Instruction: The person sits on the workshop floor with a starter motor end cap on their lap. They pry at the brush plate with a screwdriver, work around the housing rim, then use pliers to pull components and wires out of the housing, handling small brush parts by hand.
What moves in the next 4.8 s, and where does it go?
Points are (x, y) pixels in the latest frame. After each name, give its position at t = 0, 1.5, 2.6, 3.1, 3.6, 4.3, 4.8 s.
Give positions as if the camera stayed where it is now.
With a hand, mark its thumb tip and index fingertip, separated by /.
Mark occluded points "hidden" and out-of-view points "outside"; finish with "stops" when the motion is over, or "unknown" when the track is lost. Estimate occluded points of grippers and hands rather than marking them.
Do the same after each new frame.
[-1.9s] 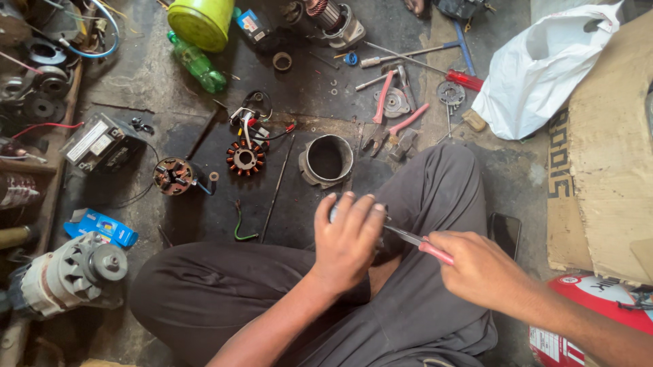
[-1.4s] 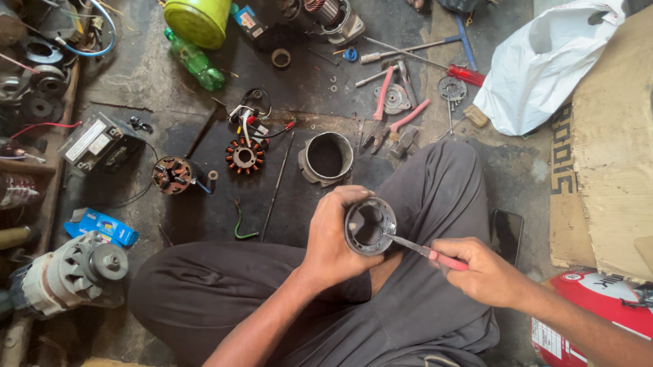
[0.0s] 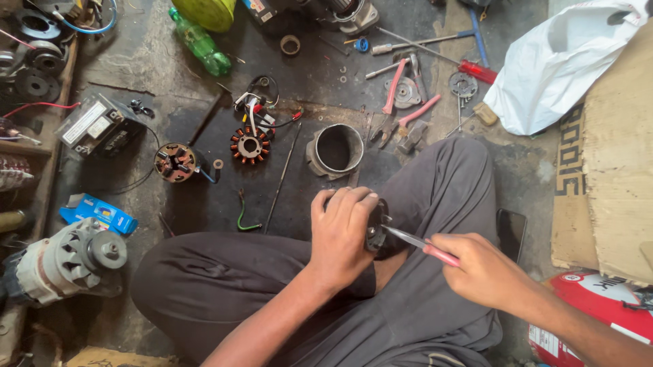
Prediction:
red-handled needle-nose pliers: (426, 248) (437, 262) (440, 267) (437, 274) (429, 264) (437, 270) (483, 276)
left hand: (373, 231)/(373, 196) (394, 252)/(371, 197) (392, 250)/(377, 202) (393, 253)/(373, 200) (389, 249)/(387, 218) (417, 252)/(412, 233) (385, 254)/(355, 188)
right hand: (454, 265)/(446, 258) (456, 288)/(443, 281) (455, 284)/(457, 279) (451, 293)/(440, 288) (450, 282)/(440, 275) (443, 276)/(438, 266) (487, 295)/(473, 286)

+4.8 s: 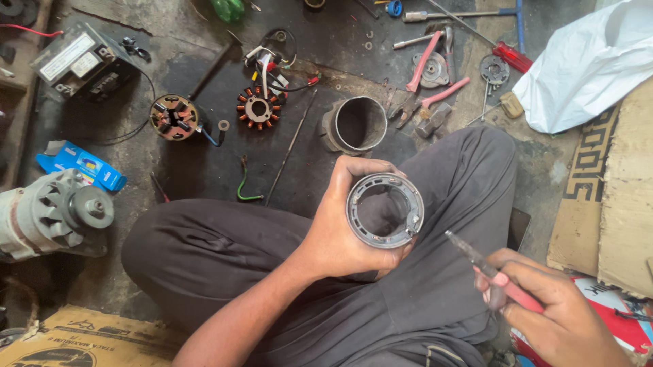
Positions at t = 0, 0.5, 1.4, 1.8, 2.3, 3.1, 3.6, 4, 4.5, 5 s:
red-handled needle-nose pliers: (494, 275) (465, 276) (442, 262) (436, 272) (455, 256) (484, 243) (468, 229) (454, 230) (470, 272) (453, 233)
dark hollow motor housing with slotted rim: (385, 211) (394, 223) (402, 229) (374, 217) (387, 206) (383, 222) (377, 221) (373, 217) (400, 253) (384, 226)
left hand: (407, 247)/(383, 172) (405, 256)/(389, 185) (408, 242)/(411, 207) (414, 248)/(418, 238) (403, 242)/(389, 172) (400, 250)/(384, 169) (398, 228)/(372, 168) (396, 230)/(367, 168) (397, 294)/(413, 188) (405, 262)/(382, 153)
right hand: (495, 295)/(482, 284) (488, 315)/(466, 295) (420, 276)/(446, 272) (422, 285)/(440, 290) (427, 271)/(449, 261) (514, 266)/(522, 247) (487, 245)/(511, 226) (499, 253)/(499, 244) (487, 281)/(520, 267) (466, 229)/(494, 207)

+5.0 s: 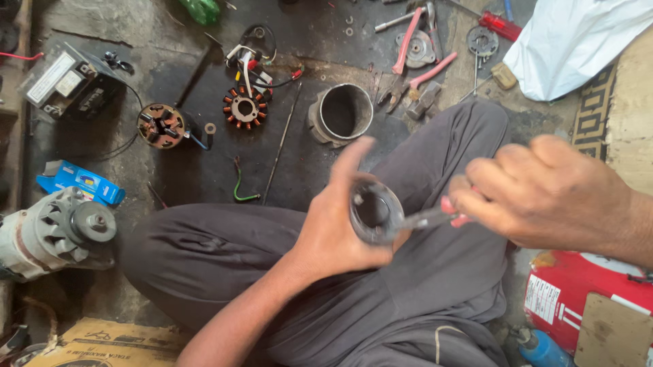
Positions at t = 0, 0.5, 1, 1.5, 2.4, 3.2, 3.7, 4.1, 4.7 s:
red-handled needle-nose pliers: (445, 212) (448, 209) (505, 219) (471, 231) (450, 224) (448, 230) (444, 239) (434, 223) (473, 239)
dark hollow motor housing with slotted rim: (375, 212) (366, 202) (390, 229) (339, 196) (345, 196) (369, 203) (372, 207) (350, 198) (373, 209)
left hand: (400, 246)/(366, 139) (389, 230)/(356, 143) (398, 254)/(395, 178) (393, 217)/(418, 199) (403, 212)/(438, 191) (389, 212)/(367, 134) (390, 231)/(378, 158) (402, 217)/(435, 184) (390, 230)/(346, 136)
right hand: (457, 207)/(484, 182) (454, 204)/(489, 189) (527, 241)/(516, 196) (506, 263)/(498, 240) (481, 259)/(469, 225) (479, 252)/(462, 237) (455, 255)/(442, 246) (459, 234)/(444, 225) (485, 267)/(465, 246)

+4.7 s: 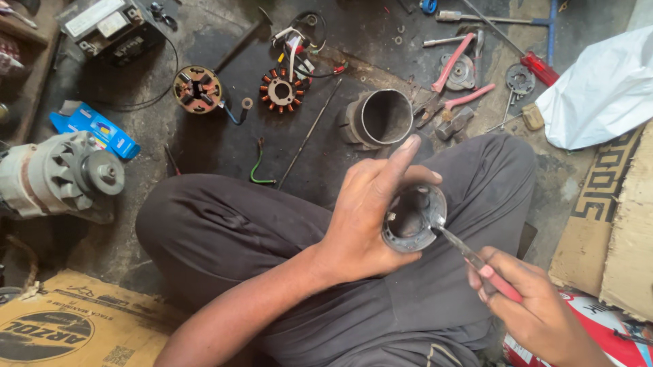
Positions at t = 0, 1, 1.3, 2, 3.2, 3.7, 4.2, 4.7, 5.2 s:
red-handled needle-nose pliers: (482, 267) (471, 268) (463, 276) (436, 252) (436, 264) (535, 266) (485, 259) (451, 264) (460, 253)
dark hollow motor housing with slotted rim: (413, 217) (404, 228) (410, 225) (377, 205) (402, 210) (407, 218) (374, 198) (374, 200) (385, 200)
left hand: (420, 242)/(410, 139) (415, 234)/(437, 183) (412, 265)/(408, 139) (422, 238)/(458, 212) (414, 238)/(396, 119) (425, 237)/(406, 166) (422, 230)/(465, 215) (437, 226)/(485, 232) (417, 231)/(427, 178)
right hand: (489, 296)/(472, 272) (486, 296)/(473, 269) (474, 297)/(459, 276) (442, 262)/(438, 269) (440, 292)/(429, 280) (550, 291)/(539, 273) (507, 298)/(490, 265) (457, 298)/(466, 263) (487, 284)/(467, 262)

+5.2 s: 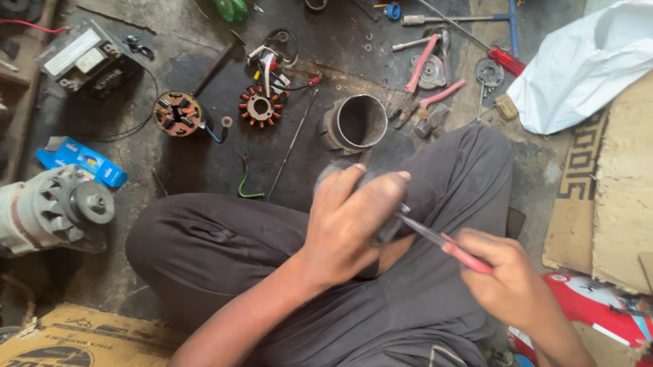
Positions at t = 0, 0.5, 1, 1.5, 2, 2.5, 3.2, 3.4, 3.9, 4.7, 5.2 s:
red-handled needle-nose pliers: (447, 245) (453, 260) (486, 259) (488, 284) (463, 296) (460, 302) (440, 282) (434, 270) (439, 274) (494, 258) (491, 284)
dark hollow motor housing with slotted rim: (363, 200) (390, 221) (377, 212) (381, 220) (391, 232) (373, 218) (376, 222) (374, 215) (367, 200) (367, 228) (354, 220)
left hand: (399, 227)/(397, 174) (407, 240)/(393, 168) (400, 236)/(338, 123) (401, 266)/(349, 130) (408, 269)/(351, 152) (423, 243)/(477, 277) (390, 255)/(344, 134) (397, 244)/(340, 137) (402, 231)/(443, 226) (372, 239)/(346, 124) (401, 254)/(319, 139)
right hand: (476, 272)/(455, 253) (466, 283)/(454, 261) (500, 288)/(488, 265) (514, 315)/(500, 294) (493, 335)/(469, 307) (470, 329)/(457, 280) (456, 307)/(439, 283) (449, 294)/(434, 273) (448, 299)/(431, 276) (501, 316)/(495, 293) (505, 323)/(482, 290)

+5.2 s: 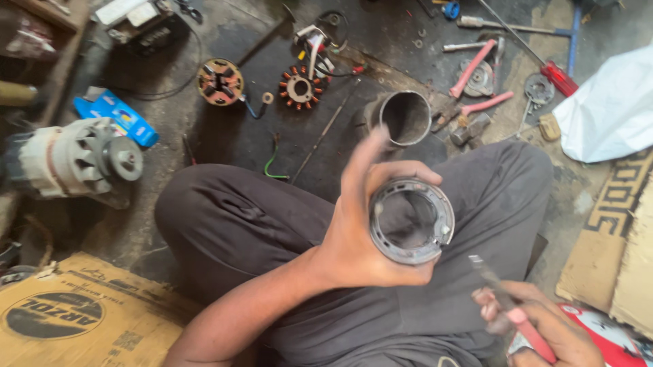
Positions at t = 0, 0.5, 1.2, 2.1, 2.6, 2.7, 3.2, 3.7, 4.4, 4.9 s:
red-handled needle-nose pliers: (508, 306) (494, 299) (447, 259) (490, 235) (477, 231) (472, 224) (538, 254) (514, 250) (501, 216) (476, 219)
dark hollow motor housing with slotted rim: (411, 220) (407, 216) (415, 214) (360, 178) stops
motor housing with copper brush plate and blue wire: (220, 83) (220, 83) (220, 83) (233, 92) (268, 88) (329, 115) (420, 190) (426, 206) (423, 209) (445, 232)
left hand: (438, 261)/(379, 130) (442, 254)/(470, 268) (411, 243)/(433, 168) (250, 111)/(252, 68) (285, 97)/(264, 43) (321, 111)/(308, 52) (391, 151)/(411, 134) (409, 184)/(407, 153) (404, 185)/(409, 160) (463, 247)/(421, 159)
right hand: (516, 347)/(499, 310) (518, 344)/(492, 299) (471, 284)/(456, 265) (485, 274)/(484, 257) (459, 263)/(466, 256) (465, 259)/(454, 220) (549, 276)/(547, 252) (531, 277)/(582, 244) (512, 262)/(506, 223) (484, 232)/(489, 212)

